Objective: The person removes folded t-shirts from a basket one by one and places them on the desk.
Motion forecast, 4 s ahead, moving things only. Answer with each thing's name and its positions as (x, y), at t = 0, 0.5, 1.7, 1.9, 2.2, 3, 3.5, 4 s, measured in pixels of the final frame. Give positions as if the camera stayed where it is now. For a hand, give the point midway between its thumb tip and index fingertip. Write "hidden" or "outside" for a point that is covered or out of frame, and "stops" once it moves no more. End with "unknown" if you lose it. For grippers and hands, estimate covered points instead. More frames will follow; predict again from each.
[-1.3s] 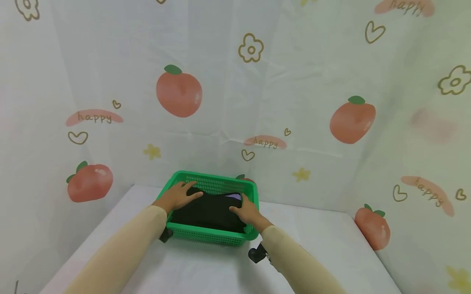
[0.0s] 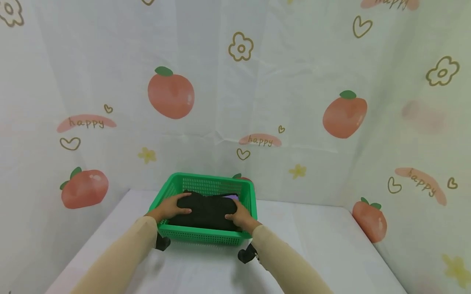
folded black t-shirt: (207, 212) (207, 211) (210, 204) (213, 203) (221, 201) (249, 205) (258, 206) (265, 207)
left hand: (188, 204) (186, 204) (186, 195) (190, 194) (197, 193) (225, 196) (234, 197) (242, 195)
right hand: (227, 209) (227, 205) (229, 197) (233, 196) (242, 195) (272, 200) (279, 201) (286, 204)

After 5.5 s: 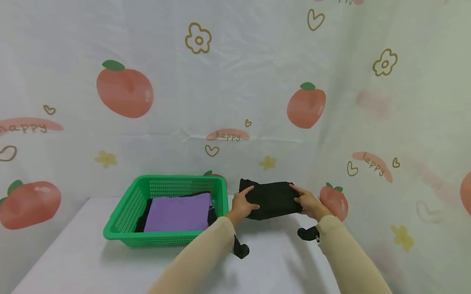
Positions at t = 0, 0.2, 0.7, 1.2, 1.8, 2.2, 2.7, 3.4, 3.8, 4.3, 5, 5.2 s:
folded black t-shirt: (272, 199) (272, 201) (271, 208) (268, 213) stops
left hand: (254, 197) (255, 199) (254, 206) (250, 211) (249, 213) (256, 203) (198, 189) (151, 195) (154, 199) (162, 205) (163, 210) (164, 210)
right hand: (291, 193) (293, 196) (294, 204) (289, 210) (287, 214) (266, 196) (210, 199) (200, 206) (200, 208) (196, 211) stops

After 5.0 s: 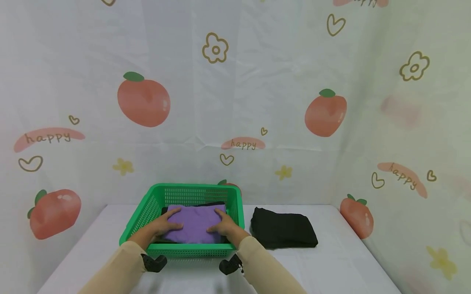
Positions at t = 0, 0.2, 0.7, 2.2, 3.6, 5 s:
folded purple t-shirt: (195, 224) (195, 223) (194, 221) (199, 213) (231, 233) (260, 242)
left hand: (178, 219) (178, 218) (177, 215) (176, 207) (206, 227) (233, 239)
right hand: (208, 221) (207, 221) (206, 218) (216, 209) (250, 228) (278, 236)

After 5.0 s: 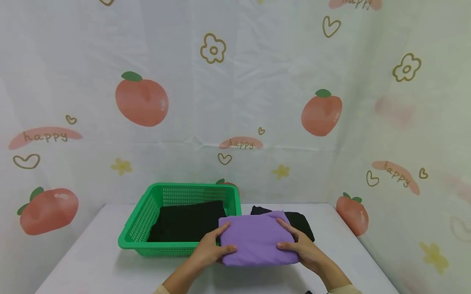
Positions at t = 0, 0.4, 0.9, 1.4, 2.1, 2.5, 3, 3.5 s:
folded purple t-shirt: (258, 239) (266, 242) (278, 245) (294, 253) (318, 262) (333, 262) (344, 266) (338, 266)
left hand: (231, 237) (240, 239) (251, 243) (268, 253) (293, 264) (307, 266) (317, 271) (312, 269)
right hand: (275, 234) (285, 234) (295, 238) (311, 245) (333, 252) (346, 252) (356, 255) (353, 257)

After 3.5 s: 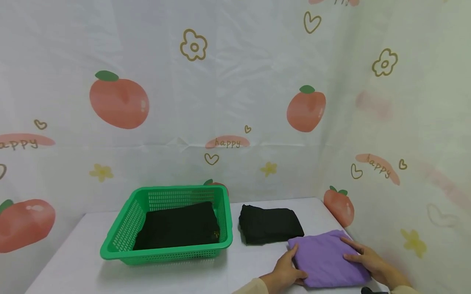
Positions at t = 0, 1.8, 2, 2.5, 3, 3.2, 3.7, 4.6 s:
left hand: (302, 264) (156, 215) (154, 218) (152, 221) (156, 222) (159, 224) (156, 222) (150, 210)
right hand: (341, 249) (199, 213) (198, 217) (198, 219) (198, 220) (197, 221) (196, 222) (198, 208)

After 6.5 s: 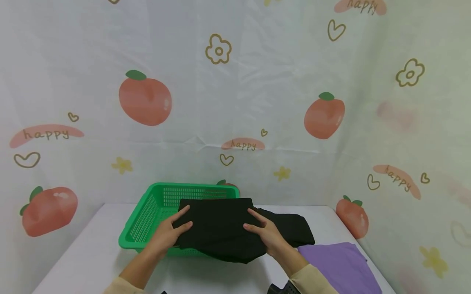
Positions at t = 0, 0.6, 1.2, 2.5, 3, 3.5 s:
folded black t-shirt: (219, 228) (230, 238) (242, 245) (281, 263) (286, 270) hidden
left hand: (188, 216) (198, 226) (212, 234) (252, 260) (263, 274) unknown
right hand: (244, 217) (256, 227) (269, 233) (311, 259) (315, 267) unknown

